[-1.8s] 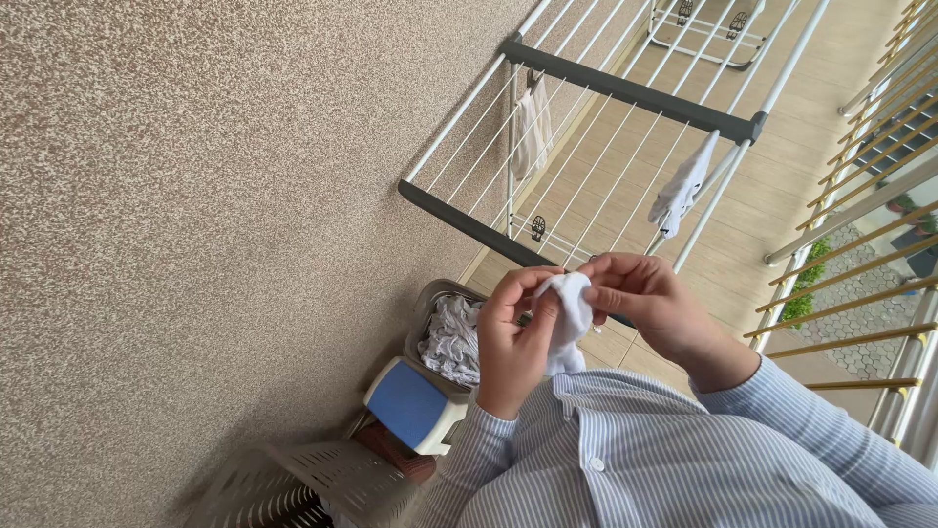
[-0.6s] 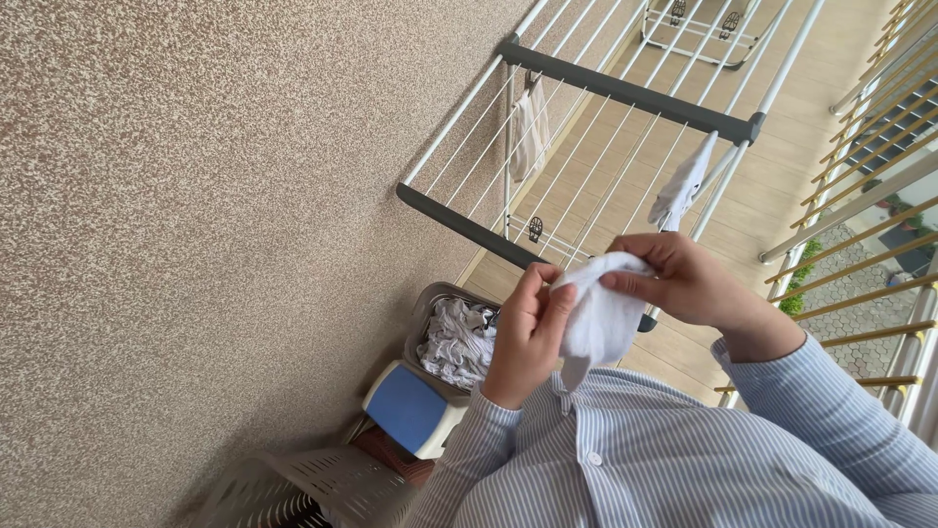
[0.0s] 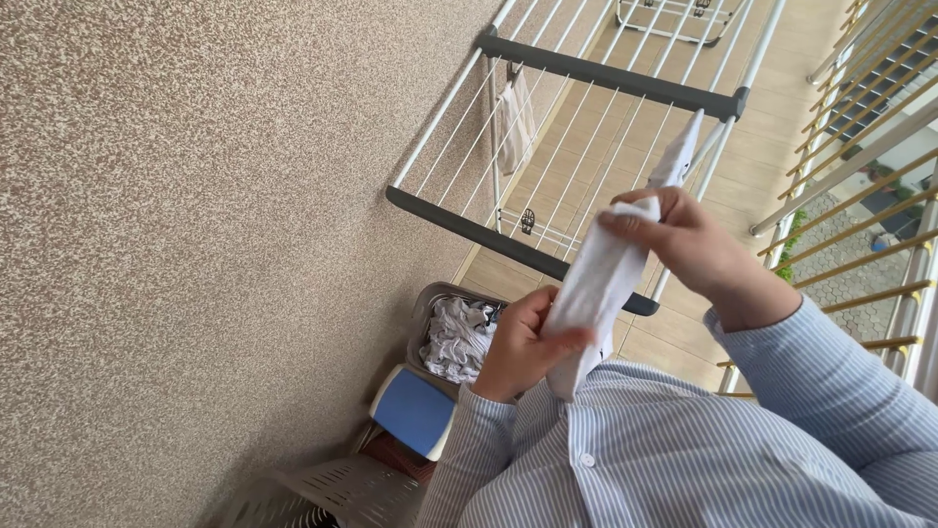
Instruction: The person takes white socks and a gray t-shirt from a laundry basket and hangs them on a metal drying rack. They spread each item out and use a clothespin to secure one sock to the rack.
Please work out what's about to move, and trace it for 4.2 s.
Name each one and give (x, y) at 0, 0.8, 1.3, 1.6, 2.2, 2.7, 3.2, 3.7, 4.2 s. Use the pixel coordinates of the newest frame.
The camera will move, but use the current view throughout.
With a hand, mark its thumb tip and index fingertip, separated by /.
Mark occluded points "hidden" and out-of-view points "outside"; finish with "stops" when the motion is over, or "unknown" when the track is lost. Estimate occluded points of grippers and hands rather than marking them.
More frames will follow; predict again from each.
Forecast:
white sock: (598, 289) (627, 269) (779, 207) (739, 216) (673, 216) (621, 238) (635, 256) (631, 246) (638, 244)
left hand: (589, 337)/(574, 317) (542, 345)/(550, 316) (624, 240)/(625, 245) (683, 202)/(678, 208) (639, 173)/(633, 160) (676, 206)/(665, 187) (672, 227)/(653, 226) (671, 212)/(658, 204) (676, 208)/(660, 201)
right hand: (604, 221)/(602, 248) (710, 145)/(715, 192) (900, 46)/(911, 17) (846, 55)/(828, 53) (723, 130)/(711, 131) (637, 163)/(624, 167) (653, 178)/(642, 184) (759, 136)/(749, 136) (762, 140)/(751, 138)

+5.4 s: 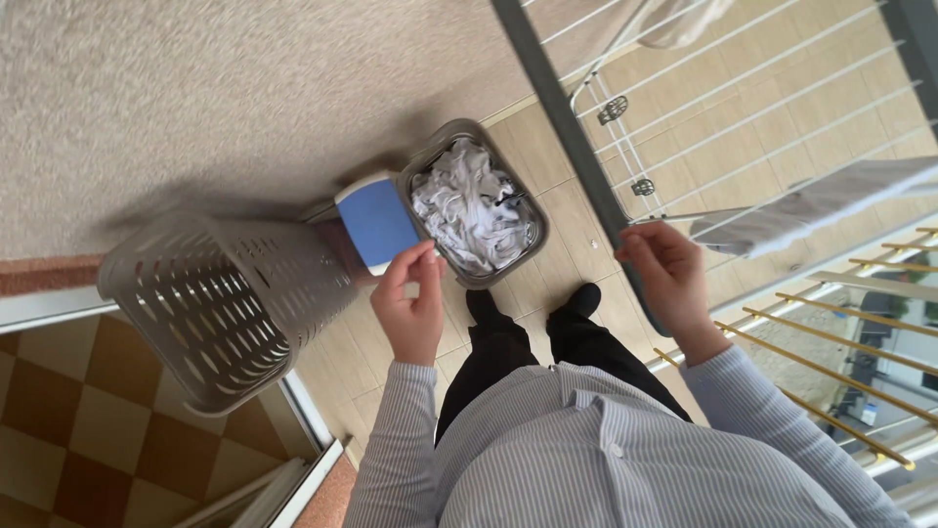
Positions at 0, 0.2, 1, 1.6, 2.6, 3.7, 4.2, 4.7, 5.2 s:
white ankle sock with black stripe: hidden hidden (482, 179) (476, 222) (717, 310) (879, 372) (824, 366) (809, 376) (891, 418)
left hand: (430, 254)/(434, 243) (382, 293)/(386, 284) (370, 289)/(376, 284) (417, 255)/(402, 222) (734, 344)/(693, 338) (876, 363)/(875, 326) (815, 360)/(809, 328) (786, 356)/(782, 335) (845, 414)/(830, 384)
right hand: (629, 239)/(619, 235) (531, 245)/(526, 239) (486, 197)/(490, 191) (472, 209)/(480, 197) (654, 351)/(672, 334) (871, 377)/(926, 383) (820, 381)/(860, 366) (820, 402)/(839, 378) (895, 455)/(937, 433)

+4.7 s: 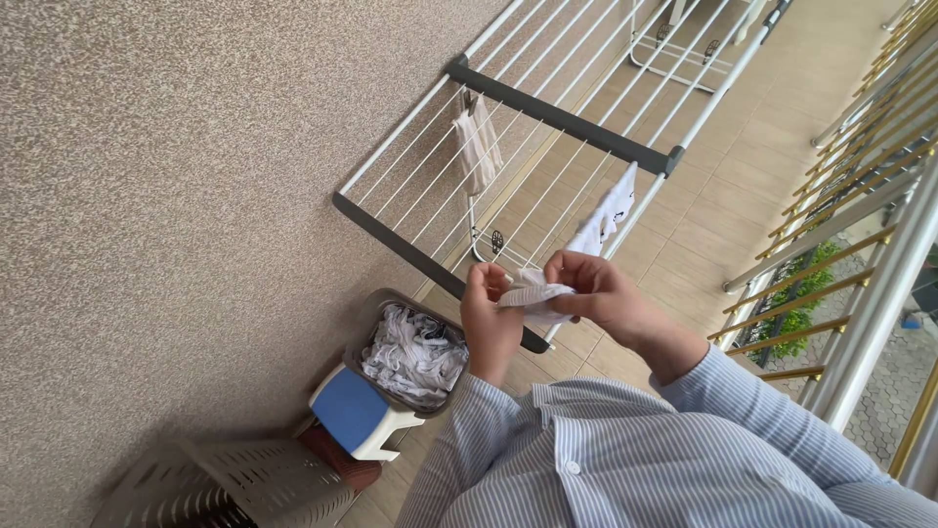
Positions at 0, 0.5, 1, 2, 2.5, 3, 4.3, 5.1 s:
white ankle sock with black stripe: (535, 296) (539, 281) (545, 291) (567, 265) (565, 252) (546, 280) (548, 273) (601, 256)
left hand: (522, 293)/(502, 280) (530, 296)/(498, 281) (537, 294)/(515, 302) (553, 306)/(559, 304) (472, 311)/(481, 329) (489, 332)/(497, 321) (443, 330)/(448, 323) (494, 294)/(502, 291)
right hand: (549, 307)/(544, 286) (557, 300)/(559, 274) (561, 303)/(552, 257) (602, 221)/(592, 230) (690, 171)/(671, 164) (638, 193)/(630, 205) (657, 177)/(657, 190) (692, 145)/(688, 148)

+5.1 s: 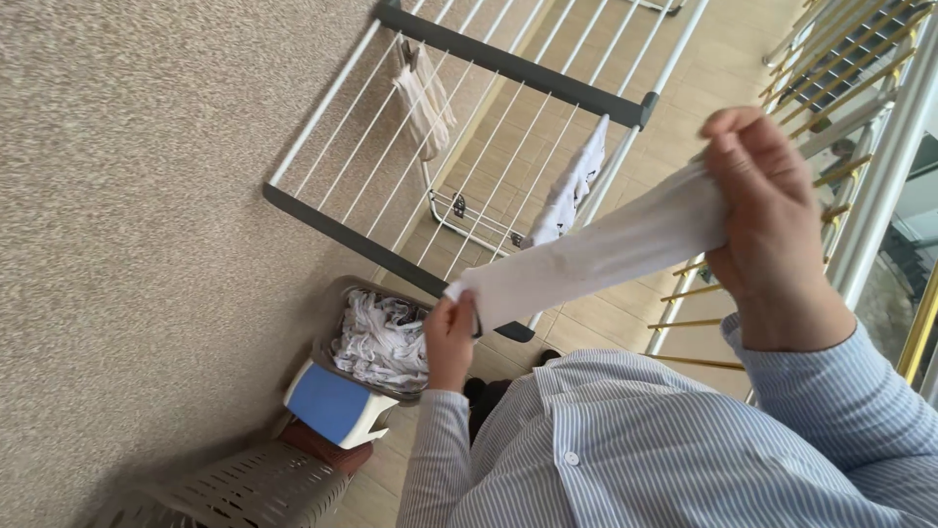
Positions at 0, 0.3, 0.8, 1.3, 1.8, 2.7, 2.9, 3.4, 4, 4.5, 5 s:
white ankle sock with black stripe: (594, 257) (565, 266) (533, 265) (520, 268) (499, 272) (520, 284) stops
left hand: (469, 297)/(478, 288) (520, 278)/(524, 278) (505, 260)/(485, 244) (542, 264)/(535, 254) (488, 248)/(479, 243) (508, 271)/(507, 249) (523, 272)/(517, 266) (528, 264)/(521, 260) (500, 261)/(499, 255) (304, 338)/(302, 332) (244, 401)/(246, 392)
right hand: (713, 133)/(710, 139) (591, 219)/(575, 221) (541, 247)/(535, 235) (536, 252)/(522, 233) (590, 217)/(580, 207) (597, 211)/(588, 204) (593, 214)/(584, 207) (599, 202)/(591, 196) (612, 193)/(606, 186) (519, 226)/(521, 230) (369, 321)/(370, 321)

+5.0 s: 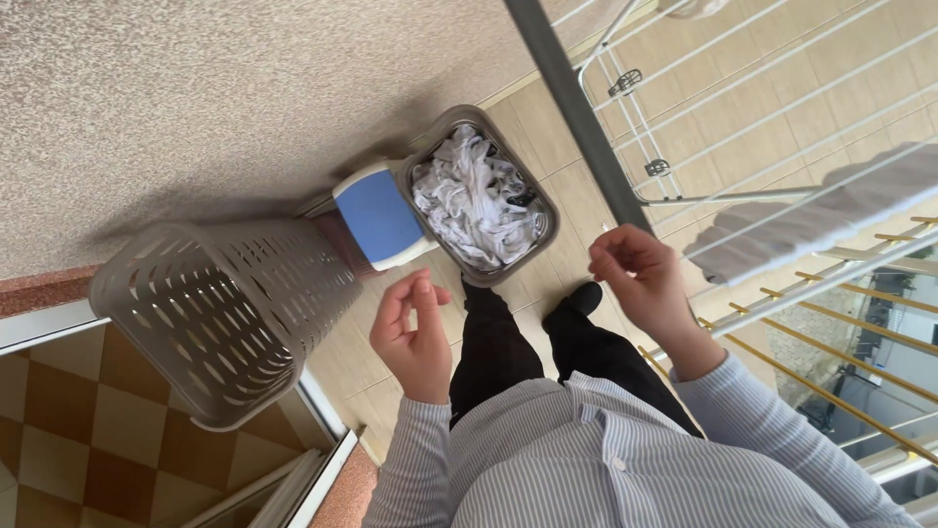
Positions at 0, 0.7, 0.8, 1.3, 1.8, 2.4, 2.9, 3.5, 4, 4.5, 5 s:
white crew sock with black logo: hidden hidden (447, 169) (447, 169) (478, 187) (449, 197) (479, 386) outside outside outside outside
left hand: (423, 281)/(429, 270) (338, 270)/(349, 267) (338, 267)/(349, 266) (345, 252)/(354, 248) (381, 263)/(389, 261) (390, 250)/(395, 241) (510, 318)/(525, 259) outside outside outside outside
right hand: (591, 251)/(590, 251) (490, 223)/(480, 210) (495, 222)/(497, 220) (507, 229)/(501, 228) (517, 232)/(500, 226) (509, 244)/(514, 215) (557, 302)/(549, 277) outside outside outside outside

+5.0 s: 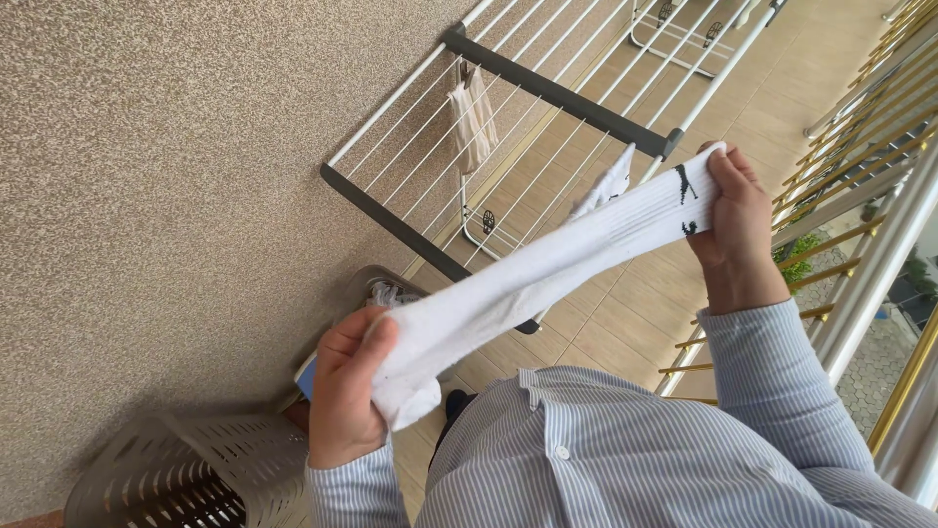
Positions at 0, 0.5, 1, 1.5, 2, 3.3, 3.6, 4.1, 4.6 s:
white crew sock with black logo: (542, 276) (547, 270) (565, 243) (558, 257) (562, 240) (511, 265) (529, 265) (542, 279) (547, 285)
left hand: (388, 324)/(401, 338) (501, 333)/(495, 268) (552, 235)/(549, 210) (539, 285)/(534, 220) (547, 254)/(539, 244) (482, 264)/(487, 247) (524, 272)/(524, 269) (530, 287)/(524, 251) (537, 292)/(531, 273)
right hand: (714, 151)/(705, 159) (610, 207)/(602, 203) (581, 220)/(570, 217) (562, 239)/(548, 221) (569, 223)/(551, 217) (575, 223)/(568, 213) (608, 227)/(602, 217) (636, 233)/(631, 224) (634, 233)/(630, 229)

